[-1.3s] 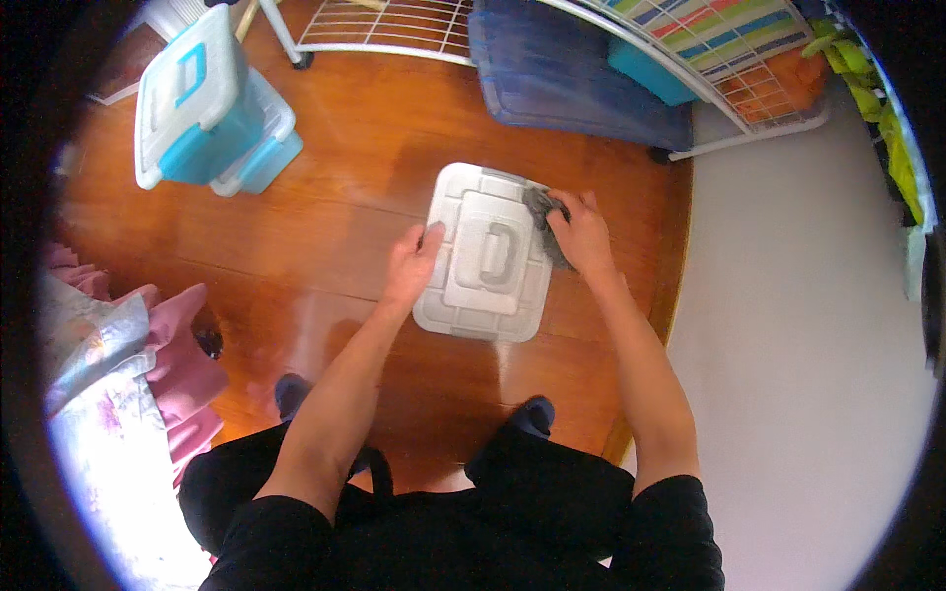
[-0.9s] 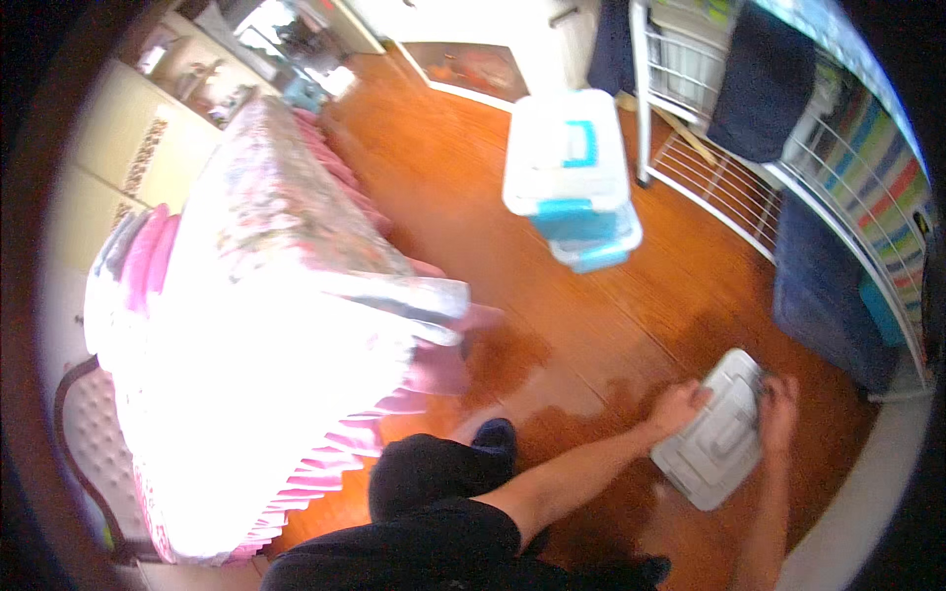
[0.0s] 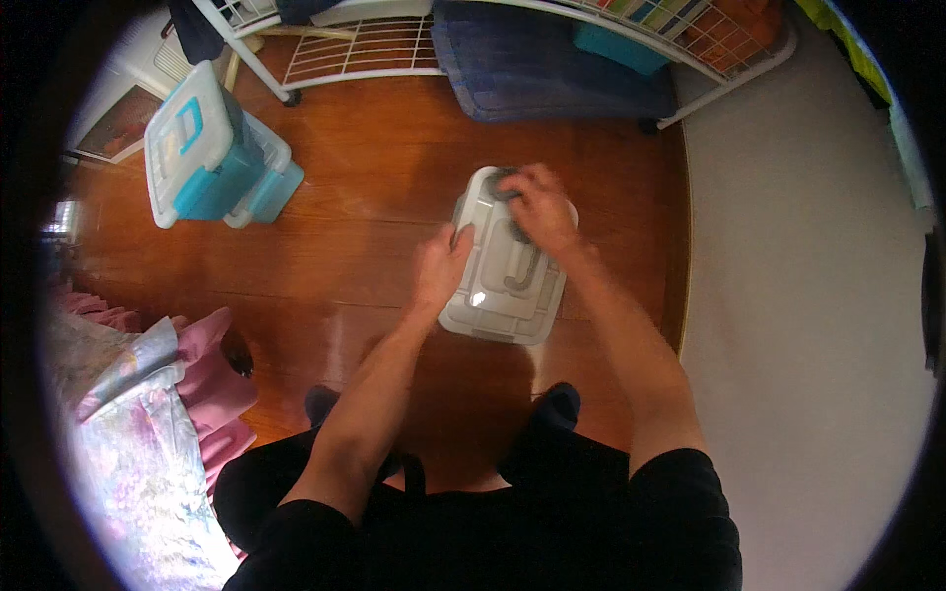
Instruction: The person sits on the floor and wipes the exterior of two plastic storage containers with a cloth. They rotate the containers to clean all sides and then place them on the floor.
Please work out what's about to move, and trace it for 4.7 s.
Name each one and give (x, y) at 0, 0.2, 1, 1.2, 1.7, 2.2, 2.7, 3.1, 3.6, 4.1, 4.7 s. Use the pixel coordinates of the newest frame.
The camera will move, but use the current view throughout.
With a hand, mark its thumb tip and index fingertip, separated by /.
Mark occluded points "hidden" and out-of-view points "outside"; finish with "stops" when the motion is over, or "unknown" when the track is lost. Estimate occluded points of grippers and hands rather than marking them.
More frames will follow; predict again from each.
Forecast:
white plastic storage box with gray handle: (508, 259) (512, 258) (513, 257) (513, 262) (513, 262) (513, 266) (522, 275) (507, 270) (483, 283) (485, 284) (504, 289)
gray cleaning cloth: (510, 198) (538, 198) (591, 215) (516, 189) (472, 259) (477, 264) (512, 208) (598, 207) (540, 208) (559, 189) (550, 237)
left hand: (471, 229)/(455, 243) (473, 229)/(457, 242) (474, 226)/(456, 243) (461, 216)/(459, 229) (454, 223)/(456, 235) (457, 218)/(462, 230) (479, 221)/(475, 231) (461, 232)/(452, 253) (445, 233)/(437, 252) (446, 236)/(438, 256) (471, 253)/(468, 253)
right hand: (517, 201)/(504, 187) (553, 199)/(542, 186) (596, 215)/(593, 196) (518, 184)/(521, 162) (472, 253)/(479, 238) (476, 257)/(482, 231) (523, 213)/(519, 188) (610, 195)/(604, 186) (541, 204)/(532, 197) (553, 173)/(548, 168) (548, 230)/(548, 210)

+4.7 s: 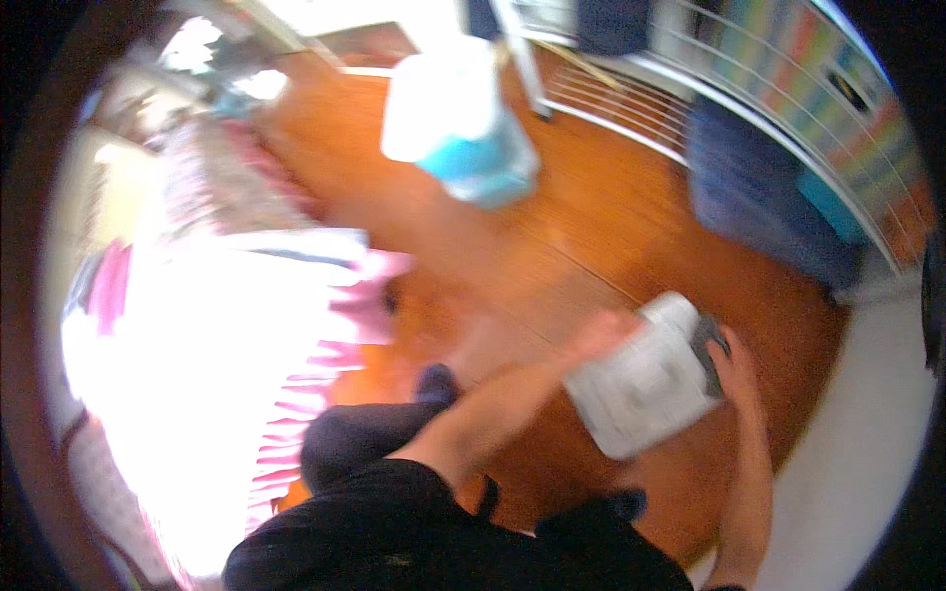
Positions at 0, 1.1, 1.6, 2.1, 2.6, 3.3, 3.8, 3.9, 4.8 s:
gray cleaning cloth: (708, 350) (652, 293) (627, 321) (626, 324) (658, 286) (692, 300) (680, 296) (682, 289) (549, 286)
left hand: (640, 330)/(636, 328) (652, 301)/(650, 281) (631, 345)/(641, 318) (622, 340)/(633, 318) (663, 298)/(662, 269) (684, 312)/(695, 296) (671, 302)/(688, 292) (672, 301)/(689, 288) (558, 280)/(559, 272)
right hand: (710, 343)/(717, 326) (717, 323)/(716, 312) (707, 332)/(701, 319) (687, 340)/(694, 319) (713, 352)/(706, 341) (697, 360)/(694, 344) (694, 379)/(699, 354) (693, 377)/(698, 356) (698, 394)/(709, 375)

